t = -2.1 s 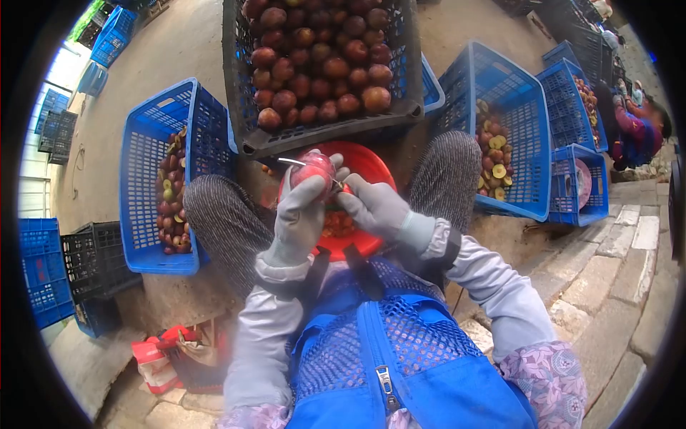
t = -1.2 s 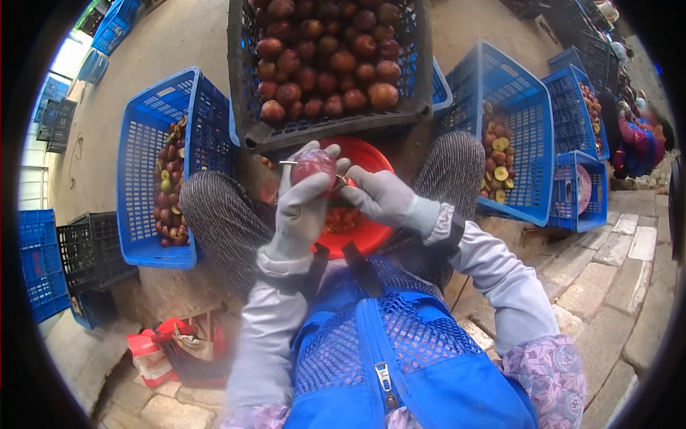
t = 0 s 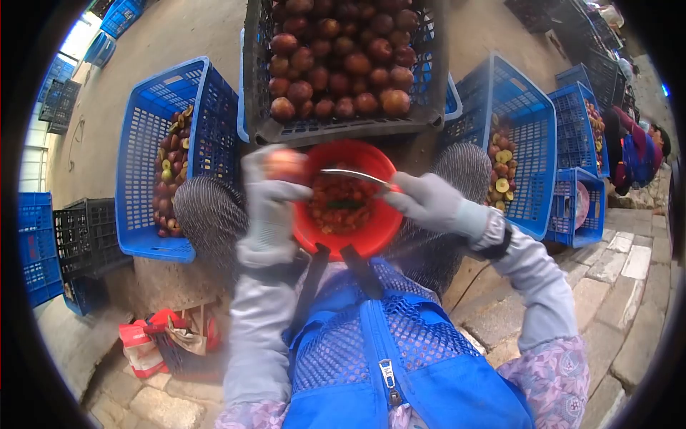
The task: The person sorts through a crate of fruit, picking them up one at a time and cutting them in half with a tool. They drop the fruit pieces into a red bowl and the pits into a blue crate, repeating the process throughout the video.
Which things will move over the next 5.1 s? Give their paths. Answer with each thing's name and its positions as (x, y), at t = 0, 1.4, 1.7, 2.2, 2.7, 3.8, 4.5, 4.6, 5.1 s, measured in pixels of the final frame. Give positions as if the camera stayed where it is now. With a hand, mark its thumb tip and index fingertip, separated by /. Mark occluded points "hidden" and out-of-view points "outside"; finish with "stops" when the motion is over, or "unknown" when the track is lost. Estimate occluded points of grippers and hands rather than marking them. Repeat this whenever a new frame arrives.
curved knife with red handle: (377, 181) (378, 71) (378, 71) (378, 71) (370, 71) (454, 99) (379, 149) (380, 149) (370, 153)
purple-red plum: (285, 166) (300, 98) (304, 93) (292, 114) hidden hidden hidden hidden hidden
red-yellow plum: (284, 44) (284, 44) (284, 44) (284, 44) (284, 44) (363, 84) (347, 156) (349, 156) (353, 165)
left hand: (305, 193)/(285, 151) (310, 88)/(308, 92) (330, 107)/(315, 93) (280, 82)/(306, 90) (235, 60)/(233, 41) (345, 54)/(383, 61) (323, 132)/(359, 127) (326, 131)/(360, 126) (342, 138)/(347, 131)
right hand: (386, 199)/(398, 194) (297, 78)/(304, 85) (288, 88)/(300, 88) (481, 79)/(480, 88) (380, 82)/(379, 73) (461, 115)/(443, 119) (381, 172)/(393, 165) (380, 172)/(393, 165) (369, 170)/(377, 172)

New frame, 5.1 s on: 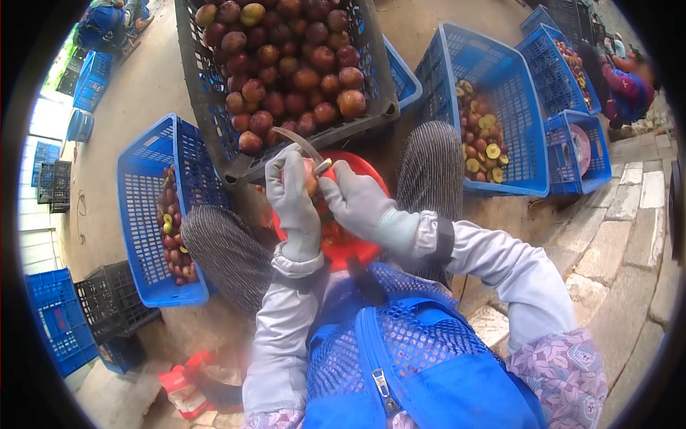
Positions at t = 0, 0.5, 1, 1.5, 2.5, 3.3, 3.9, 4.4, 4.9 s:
curved knife with red handle: (319, 163) (334, 150) (352, 153) (332, 186) (338, 193) (343, 183) (340, 184) (339, 192) (351, 191)
red-yellow plum: (309, 179) (293, 172) (303, 172) (305, 178) (313, 182) (317, 178) (302, 179) (303, 190) (278, 189)
left hand: (287, 158)/(293, 150) (260, 164)/(286, 135) (274, 174)/(308, 148) (276, 175)/(302, 149) (288, 180)/(307, 151) (332, 187)/(325, 153) (309, 187)/(313, 154) (312, 203)/(292, 168) (286, 208)/(264, 168)
right hand: (321, 180)/(333, 178) (326, 165)/(314, 172) (351, 172)/(340, 177) (335, 202)/(334, 214) (339, 209)/(341, 217) (346, 195)/(332, 187) (341, 198)/(345, 197) (338, 208)/(348, 202) (359, 205)/(372, 195)

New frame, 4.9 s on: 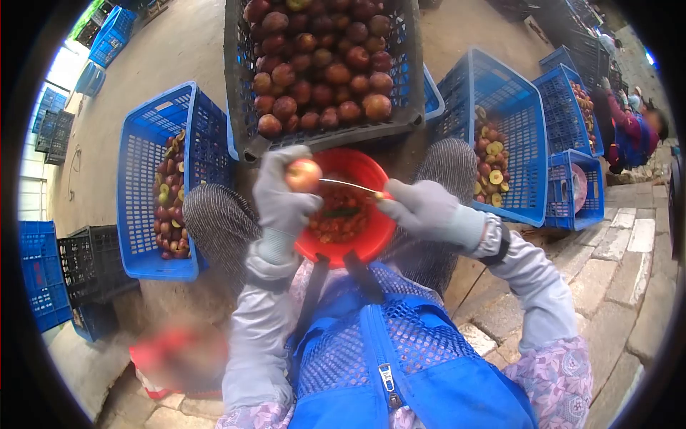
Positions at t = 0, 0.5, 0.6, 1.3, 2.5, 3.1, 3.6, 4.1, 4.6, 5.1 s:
curved knife with red handle: (367, 191) (337, 106) (332, 95) (332, 95) (332, 95) (332, 95) (320, 99) (475, 27) (470, 86) (363, 150)
red-yellow plum: (303, 175) (281, 134) (281, 131) (287, 133) (304, 199) (499, 139) hidden hidden hidden hidden
orange-red plum: (376, 106) (376, 106) (376, 106) (376, 106) (376, 106) (376, 106) (376, 106) (380, 107) (356, 92) (335, 164)
left hand: (310, 195)/(295, 151) (254, 113)/(280, 107) (259, 111)/(280, 102) (296, 121)/(306, 124) (284, 161)/(318, 173) (347, 115)/(359, 109) (349, 125)/(352, 123) (385, 110)/(380, 88) (354, 72)/(377, 63) (308, 148)/(347, 139)
right hand: (384, 204)/(395, 198) (301, 79)/(307, 79) (282, 101)/(289, 102) (272, 120)/(285, 125) (335, 51)/(324, 50) (486, 129)/(488, 113) (335, 109)/(335, 102) (465, 40)/(459, 46) (470, 102)/(453, 103) (368, 164)/(367, 158)

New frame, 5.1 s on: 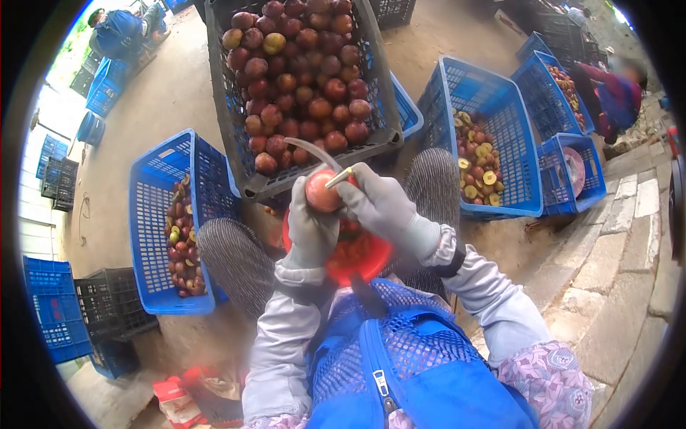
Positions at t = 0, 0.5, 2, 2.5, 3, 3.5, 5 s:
curved knife with red handle: (339, 173) (353, 193) (348, 200) (349, 209) (356, 214) (354, 209) (346, 220)
orange-red plum: (325, 190) (332, 200) (322, 198) (329, 201) (333, 202) (328, 199) (300, 218)
left hand: (295, 178)/(327, 165) (304, 191)/(340, 179) (292, 193)/(326, 176) (307, 198)/(332, 183) (340, 203)/(340, 188) (334, 202)/(335, 185) (321, 234)/(292, 200)
right hand: (345, 183)/(346, 179) (354, 208)/(366, 207) (355, 209)/(355, 216) (350, 221)/(359, 216) (354, 222)/(358, 216) (350, 219)/(354, 213) (343, 228)/(355, 218)

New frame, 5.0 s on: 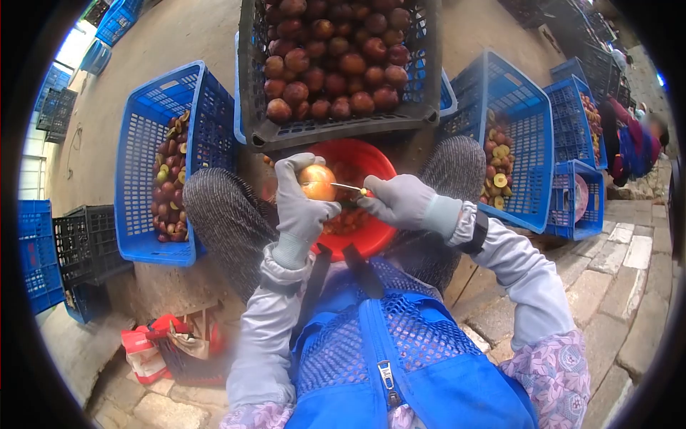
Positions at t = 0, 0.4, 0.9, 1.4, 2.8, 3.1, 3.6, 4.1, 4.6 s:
curved knife with red handle: (357, 190) (407, 128) (350, 87) (350, 87) (350, 87) (350, 87) (350, 87) (365, 85) (389, 82)
orange-red plum: (316, 182) (268, 143) (298, 130) (290, 130) (307, 174) (298, 177) hidden hidden hidden
left hand: (336, 204)/(310, 159) (285, 161)/(268, 121) (277, 106)/(303, 98) (313, 119)/(302, 108) (324, 175)/(325, 150) (283, 152)/(334, 146) (322, 98)/(315, 78) (313, 90)/(308, 80) (271, 79)/(319, 74)
right hand: (361, 203)/(375, 194) (408, 142)/(421, 142) (299, 90)/(302, 101) (284, 101)/(295, 110) (198, 62)/(208, 57) (305, 188)/(280, 156) (495, 101)/(497, 92) (356, 102)/(358, 95) (400, 97)/(390, 107)

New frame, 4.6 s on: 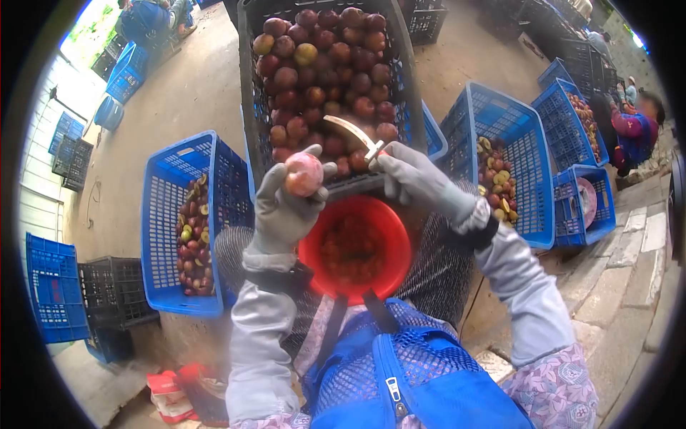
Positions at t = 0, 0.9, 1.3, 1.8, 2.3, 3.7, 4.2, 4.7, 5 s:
curved knife with red handle: (371, 148) (358, 222) (356, 215) (369, 225) (364, 236) (365, 236) (363, 239) (357, 246) (358, 244)
dusky pink plum: (303, 174) (343, 235) (340, 231) (335, 228) (343, 234) (344, 227) (335, 230) (327, 239) (325, 239)
left hand: (274, 162)/(312, 151) (327, 213)/(338, 210) (326, 212)/(340, 205) (305, 224)/(344, 207) (318, 229)/(353, 209) (352, 229)/(352, 211) (350, 240)/(337, 214) (343, 258)/(329, 223) (338, 258)/(320, 222)
right hand: (381, 160)/(376, 168) (360, 237)/(369, 227) (370, 226)/(357, 243) (375, 239)/(370, 243) (367, 253)/(374, 251) (363, 248)/(372, 240) (362, 252)/(372, 244) (360, 257)/(369, 248) (365, 254)/(376, 244)

